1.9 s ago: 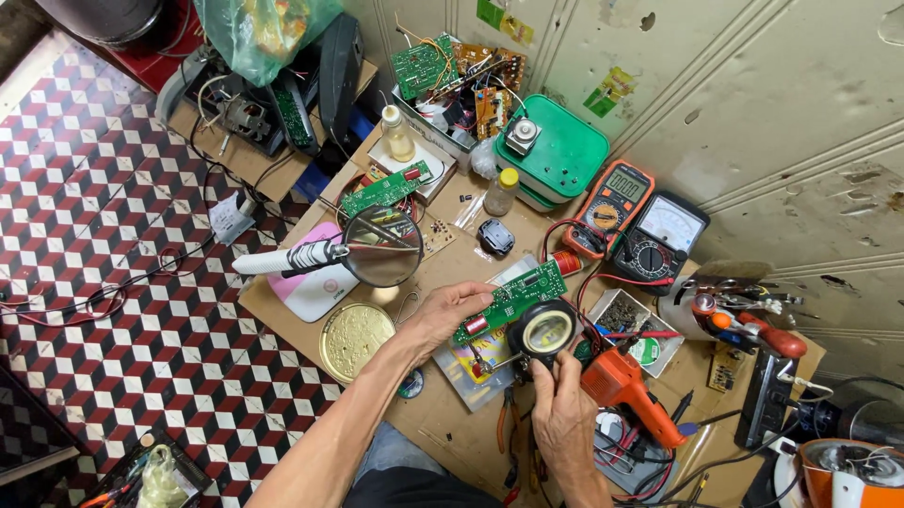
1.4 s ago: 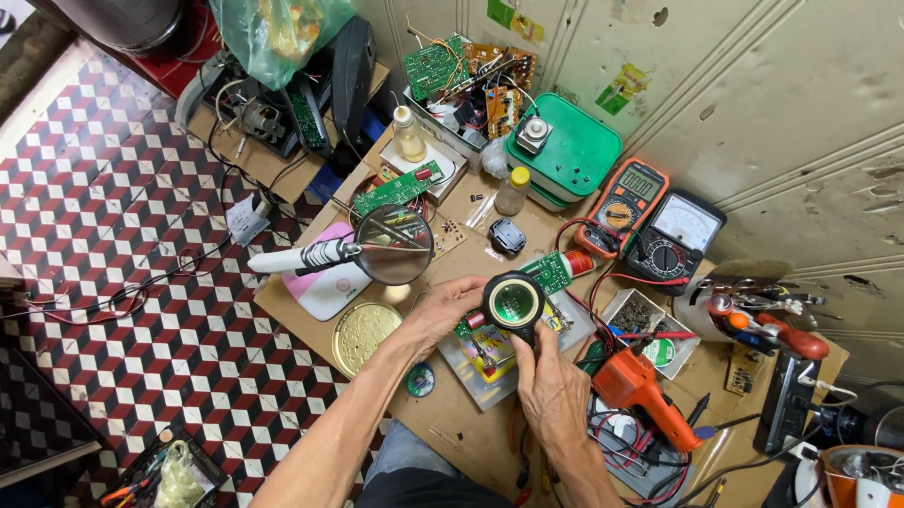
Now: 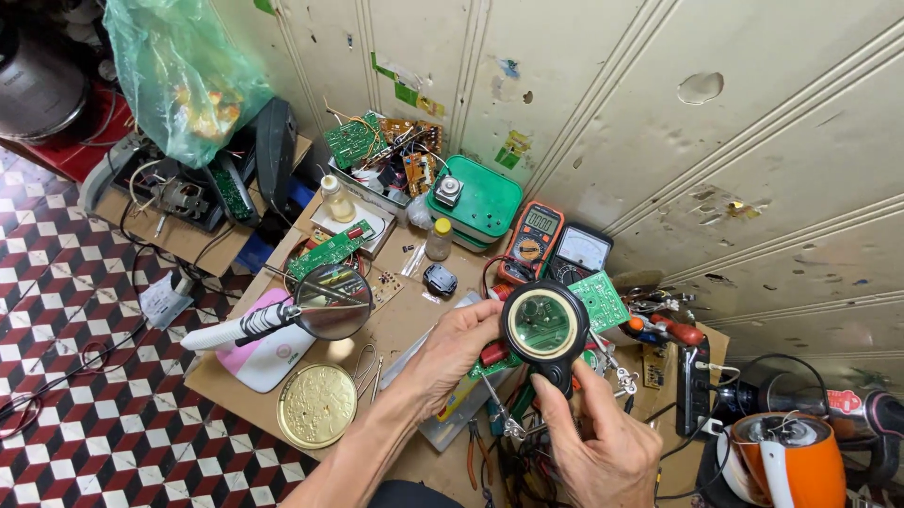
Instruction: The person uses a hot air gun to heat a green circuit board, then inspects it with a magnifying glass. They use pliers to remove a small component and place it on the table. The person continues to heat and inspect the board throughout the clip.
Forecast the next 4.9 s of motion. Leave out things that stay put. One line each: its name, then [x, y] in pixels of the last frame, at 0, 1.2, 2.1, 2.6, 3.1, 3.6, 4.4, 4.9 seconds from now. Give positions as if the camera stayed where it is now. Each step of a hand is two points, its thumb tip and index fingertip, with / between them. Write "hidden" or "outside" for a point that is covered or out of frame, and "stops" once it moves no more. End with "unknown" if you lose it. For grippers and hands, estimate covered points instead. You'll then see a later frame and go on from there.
long green circuit board: [554, 323] [568, 326] [578, 315] [580, 314] [574, 313] [572, 313] [568, 312] [565, 310]
left hand: [513, 315]/[530, 315] [525, 313]/[542, 317] [531, 321]/[543, 314] [534, 322]/[544, 307] [527, 312]/[539, 308] [526, 317]/[537, 312] [521, 310]/[532, 313] [518, 309]/[528, 311]

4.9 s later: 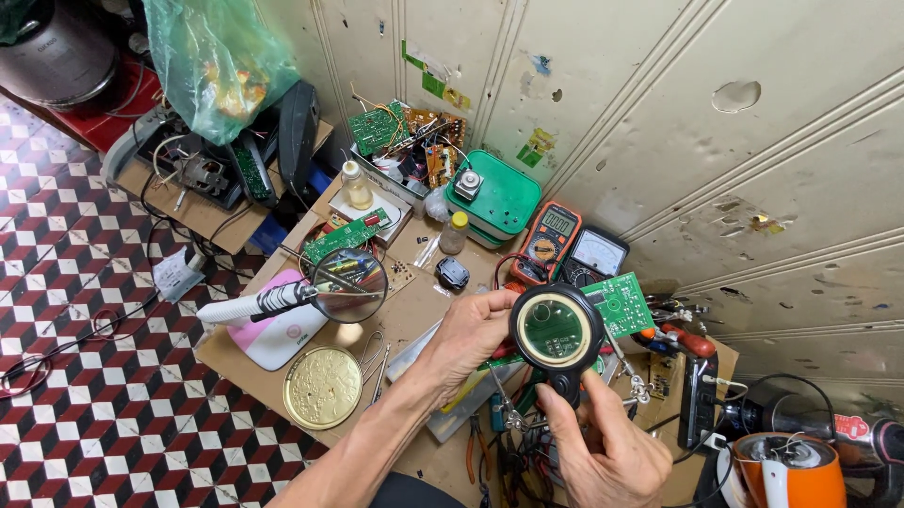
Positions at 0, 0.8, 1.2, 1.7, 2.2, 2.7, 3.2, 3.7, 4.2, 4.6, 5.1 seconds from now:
long green circuit board: [579, 316] [577, 316] [575, 315] [574, 315] [573, 316] [562, 313] [430, 323] [410, 371] [415, 386] stops
black magnifying glass on clip stand: [555, 329] [551, 335] [552, 335] [553, 336] [553, 333] [537, 330] [481, 325] [481, 297] [465, 301] stops
orange-handled pliers: [479, 450] [479, 450] [479, 450] [479, 450] [479, 450] [479, 450] [479, 450] [479, 450] [479, 450] [468, 447] [458, 444]
left hand: [532, 312]/[542, 315] [526, 307]/[540, 314] [527, 307]/[538, 318] [526, 307]/[540, 316] [526, 307]/[538, 316] [515, 302]/[528, 317] [418, 334]/[423, 323] [411, 384]/[406, 370] [414, 397]/[411, 380] [384, 415]/[390, 404] [369, 428]/[378, 425]
right hand: [547, 391]/[587, 364] [543, 397]/[585, 367] [544, 398]/[582, 368] [545, 400]/[584, 371] [545, 398]/[584, 370] [535, 395]/[574, 365] [497, 351]/[509, 328] [476, 317]/[481, 305] [525, 380]/[523, 365] [450, 448]/[456, 437] [460, 447]/[464, 447]

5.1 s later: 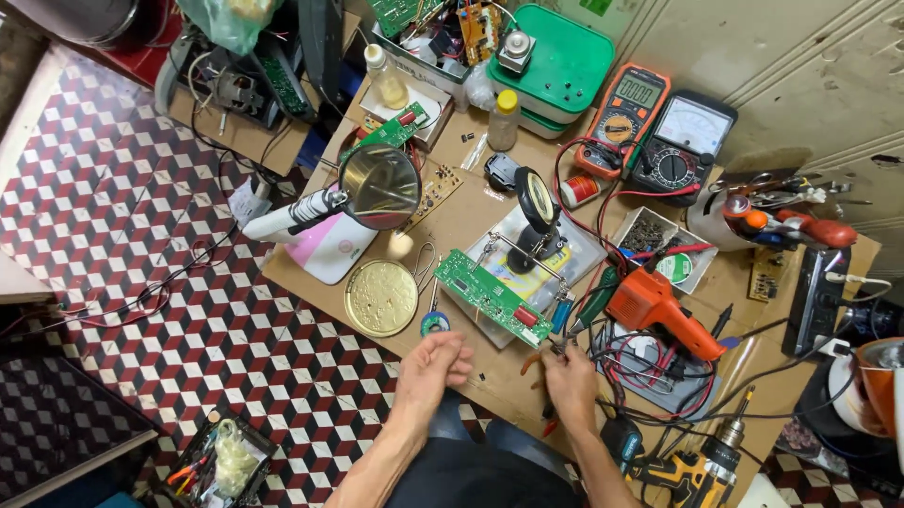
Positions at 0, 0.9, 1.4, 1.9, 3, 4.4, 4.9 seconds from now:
orange-handled pliers: [544, 356] [551, 407] [536, 373] [515, 371] [496, 362] [496, 351] [538, 410]
left hand: [452, 342]/[461, 338] [551, 434]/[560, 438] [468, 335]/[468, 339] [479, 322]/[473, 324] [481, 317]/[481, 321] [478, 309]/[482, 312] [468, 364]/[471, 377]
right hand: [547, 354]/[551, 353] [546, 408]/[525, 396] [531, 369]/[508, 378] [511, 371]/[492, 388] [499, 357]/[484, 377] [497, 349]/[489, 371] [531, 411]/[538, 442]

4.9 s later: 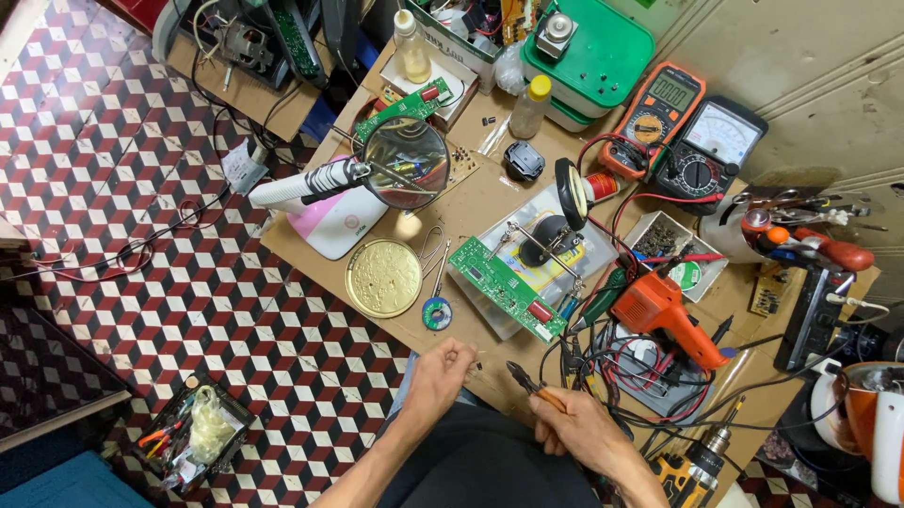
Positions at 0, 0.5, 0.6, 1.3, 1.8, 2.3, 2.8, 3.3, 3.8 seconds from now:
orange-handled pliers: [537, 391] [532, 344] [543, 334] stops
left hand: [468, 342]/[469, 354] [467, 337]/[467, 346] [447, 336]/[450, 340] [367, 241]/[377, 246] [390, 245]/[394, 248] [408, 246]/[412, 249] [388, 246]/[392, 244] [514, 336]/[530, 328] [591, 355]/[601, 349]
right hand: [530, 392]/[535, 422] [552, 369]/[563, 348] [560, 377]/[571, 358] [529, 398]/[537, 390] [505, 403]/[516, 395] [492, 413]/[504, 406] [500, 391]/[495, 389] [531, 359]/[542, 333] [619, 380]/[621, 359]

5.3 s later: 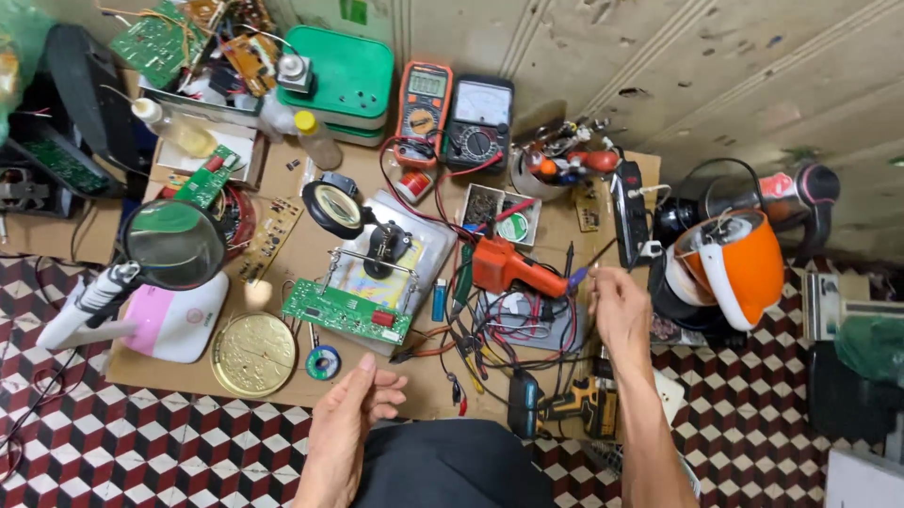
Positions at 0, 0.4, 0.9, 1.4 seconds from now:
left hand: [369, 366]/[391, 373] [414, 380]/[415, 368] [425, 353]/[425, 342] [410, 341]/[419, 336]
right hand: [593, 272]/[587, 277] [499, 377]/[501, 363] [454, 355]/[456, 343] [545, 365]/[541, 361]

